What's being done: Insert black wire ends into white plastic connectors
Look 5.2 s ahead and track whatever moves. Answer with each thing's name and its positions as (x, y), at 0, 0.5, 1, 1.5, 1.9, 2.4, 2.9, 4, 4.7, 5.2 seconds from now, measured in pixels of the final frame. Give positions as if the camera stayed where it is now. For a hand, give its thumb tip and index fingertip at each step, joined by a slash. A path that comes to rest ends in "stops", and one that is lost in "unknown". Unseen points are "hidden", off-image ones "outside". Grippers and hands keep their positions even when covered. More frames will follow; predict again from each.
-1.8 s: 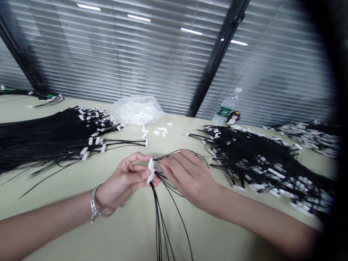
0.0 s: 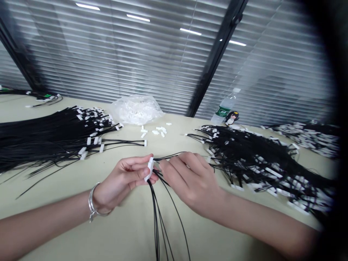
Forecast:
black wire harness with white connectors: (151, 170) (153, 171) (148, 163) (147, 162) (150, 166) (150, 170) stops
left hand: (150, 171)/(156, 158) (151, 174)/(157, 165) (146, 164)/(149, 150) (146, 162)/(148, 149) (150, 164)/(151, 154) (151, 168)/(149, 156) (151, 169)/(147, 158) (150, 169)/(147, 159) stops
right hand: (168, 169)/(167, 171) (164, 176)/(164, 175) (179, 183)/(172, 188) (251, 93)/(219, 106) (254, 102)/(240, 89) (170, 164)/(166, 164) (169, 166)/(169, 165) (167, 170)/(170, 168) (167, 173)/(172, 175) (167, 172)/(171, 172)

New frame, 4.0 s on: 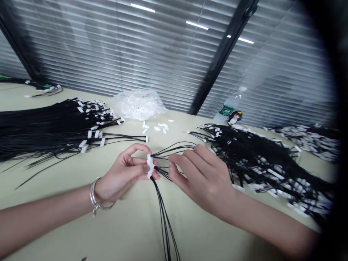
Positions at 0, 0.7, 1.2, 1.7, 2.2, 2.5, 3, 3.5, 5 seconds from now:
black wire harness with white connectors: (151, 167) (151, 166) (152, 167) (152, 167) (149, 160) (145, 154) (150, 157) (151, 159) (154, 158)
left hand: (152, 165)/(149, 155) (153, 167)/(150, 156) (153, 167)/(151, 157) (153, 169)/(153, 161) (149, 158)/(148, 149) (143, 152)/(142, 142) (150, 156)/(150, 147) (151, 157)/(150, 148) (153, 160)/(158, 147)
right hand: (171, 167)/(173, 165) (170, 170)/(175, 172) (170, 169)/(175, 169) (166, 168)/(169, 169) (166, 168)/(160, 163) (152, 175)/(153, 172) (155, 163)/(147, 169) (155, 163)/(150, 174) (160, 158)/(151, 167)

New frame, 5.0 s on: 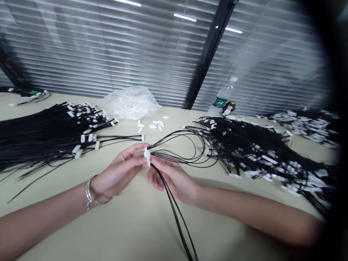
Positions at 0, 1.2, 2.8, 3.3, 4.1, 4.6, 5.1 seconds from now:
black wire harness with white connectors: (149, 157) (149, 156) (146, 153) (148, 158) (150, 160) (151, 160) (152, 165)
left hand: (148, 158)/(153, 145) (147, 158)/(149, 146) (144, 155)/(146, 142) (148, 162)/(149, 146) (149, 164)/(152, 149) (150, 164)/(152, 149) (148, 168)/(152, 152)
right hand: (155, 156)/(148, 166) (156, 168)/(156, 170) (206, 149)/(190, 138) (163, 164)/(159, 165) (165, 165)/(159, 166) (164, 165)/(157, 166) (185, 149)/(172, 152)

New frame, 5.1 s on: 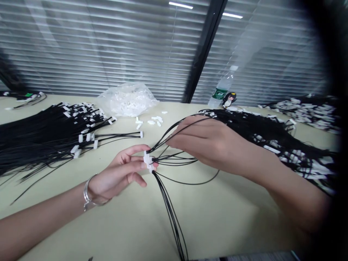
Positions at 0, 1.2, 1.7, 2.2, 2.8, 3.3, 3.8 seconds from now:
black wire harness with white connectors: (150, 161) (146, 150) (143, 149) (146, 152) (147, 156) stops
left hand: (146, 165)/(150, 148) (144, 153)/(146, 139) (143, 150)/(143, 137) (144, 153)/(146, 140) (147, 160)/(149, 144) (147, 160)/(148, 144) (148, 161)/(150, 147)
right hand: (182, 143)/(169, 147) (163, 163)/(160, 165) (222, 86)/(206, 84) (218, 109)/(204, 103) (164, 157)/(163, 162) (165, 157)/(161, 161) (160, 161)/(158, 165)

